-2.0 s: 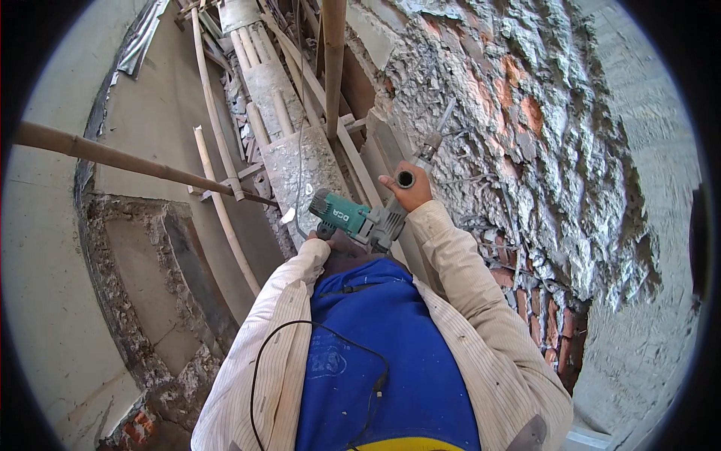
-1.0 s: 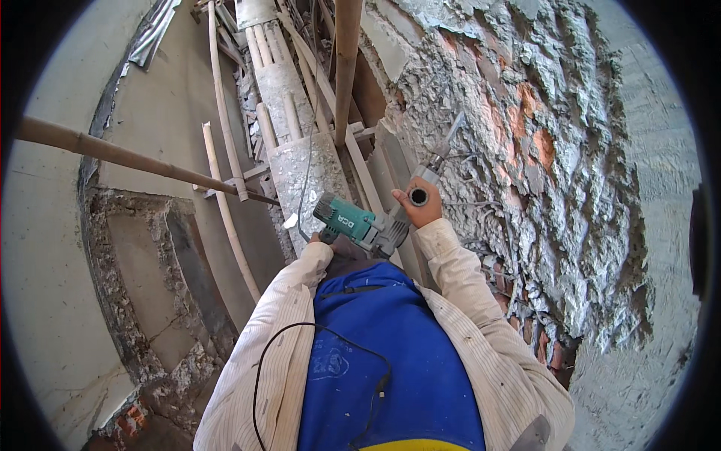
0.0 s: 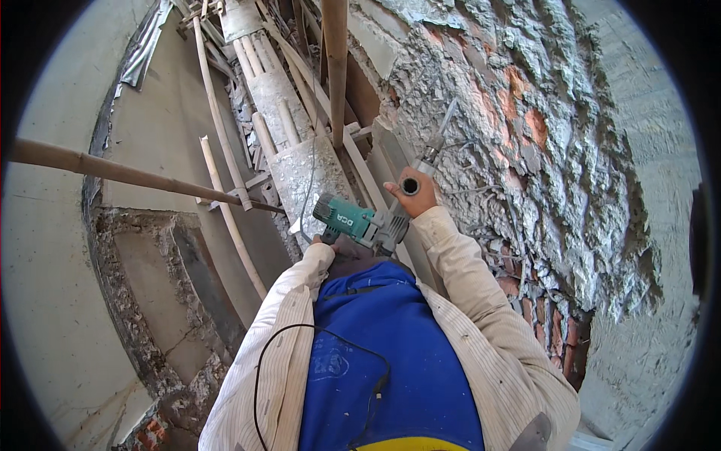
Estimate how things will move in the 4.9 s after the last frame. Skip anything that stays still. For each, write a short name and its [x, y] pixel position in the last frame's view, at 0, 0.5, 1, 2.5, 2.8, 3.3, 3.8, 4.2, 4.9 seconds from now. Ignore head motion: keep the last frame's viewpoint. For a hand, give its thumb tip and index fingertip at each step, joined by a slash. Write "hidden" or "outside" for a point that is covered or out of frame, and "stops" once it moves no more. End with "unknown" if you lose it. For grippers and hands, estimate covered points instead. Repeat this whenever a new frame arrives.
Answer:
teal and gray demolition hammer: [384, 227] [386, 245] [388, 240] [387, 255] [386, 256] [387, 256] [390, 250] stops
left hand: [338, 248]/[323, 240] [338, 261]/[324, 253] [338, 256]/[325, 246] [338, 268]/[324, 259] [337, 269]/[322, 259] [337, 268]/[323, 258] [341, 263]/[327, 254] stops
right hand: [386, 186]/[406, 189] [389, 208]/[411, 211] [394, 202]/[414, 205] [395, 223]/[414, 225] [394, 227]/[414, 228] [395, 227]/[413, 229] [399, 219]/[419, 221] stops

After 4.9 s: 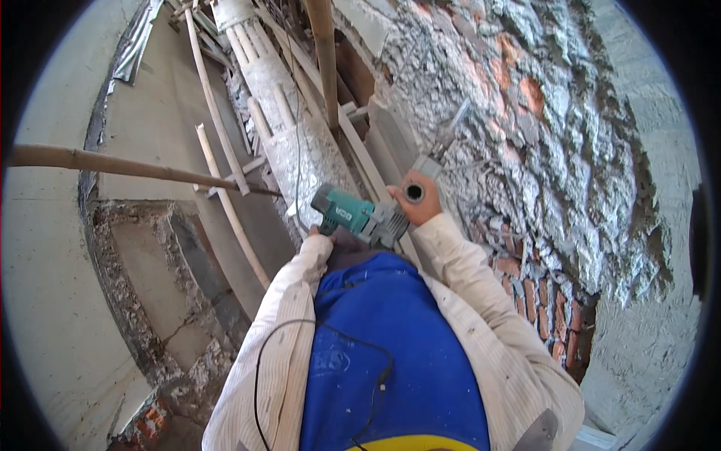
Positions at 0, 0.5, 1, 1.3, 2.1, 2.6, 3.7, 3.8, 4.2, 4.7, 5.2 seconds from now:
teal and gray demolition hammer: [385, 222] [384, 222] [385, 222] [385, 220] [382, 208] [382, 208] [385, 211] [383, 214] [379, 228] [378, 234] [378, 235]
right hand: [389, 190]/[409, 191] [388, 188]/[408, 188] [388, 187]/[407, 189] [387, 184]/[406, 186] [386, 175]/[404, 175] [384, 174]/[401, 174] [385, 174]/[404, 170] [383, 179]/[402, 174] [380, 196]/[397, 189] [383, 207]/[400, 203] [384, 208]/[401, 205]

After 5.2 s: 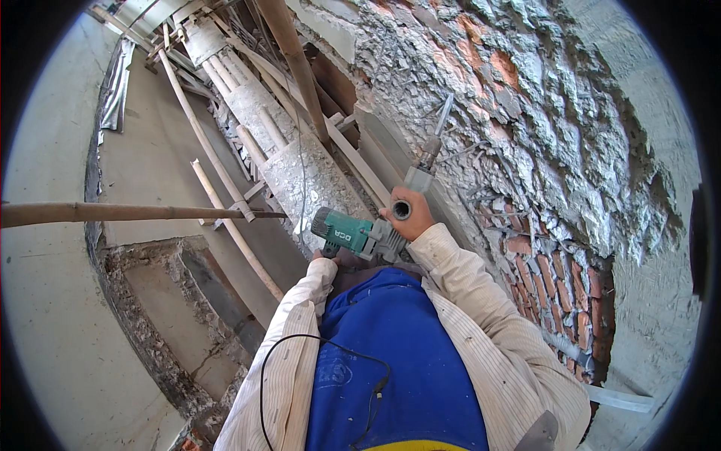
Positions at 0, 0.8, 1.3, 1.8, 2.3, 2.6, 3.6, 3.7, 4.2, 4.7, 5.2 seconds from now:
teal and gray demolition hammer: [383, 238] [384, 228] [384, 229] [381, 237] [376, 233] [383, 242] [385, 253] [386, 252] [387, 248] [389, 242] [389, 238]
right hand: [381, 211]/[398, 205] [383, 200]/[400, 196] [383, 200]/[397, 193] [371, 198]/[394, 195] [367, 194]/[391, 192] [376, 205]/[395, 200] [380, 223]/[401, 215] [381, 221]/[402, 214] [383, 217]/[407, 213] [389, 214]/[408, 209] [388, 212]/[410, 207]

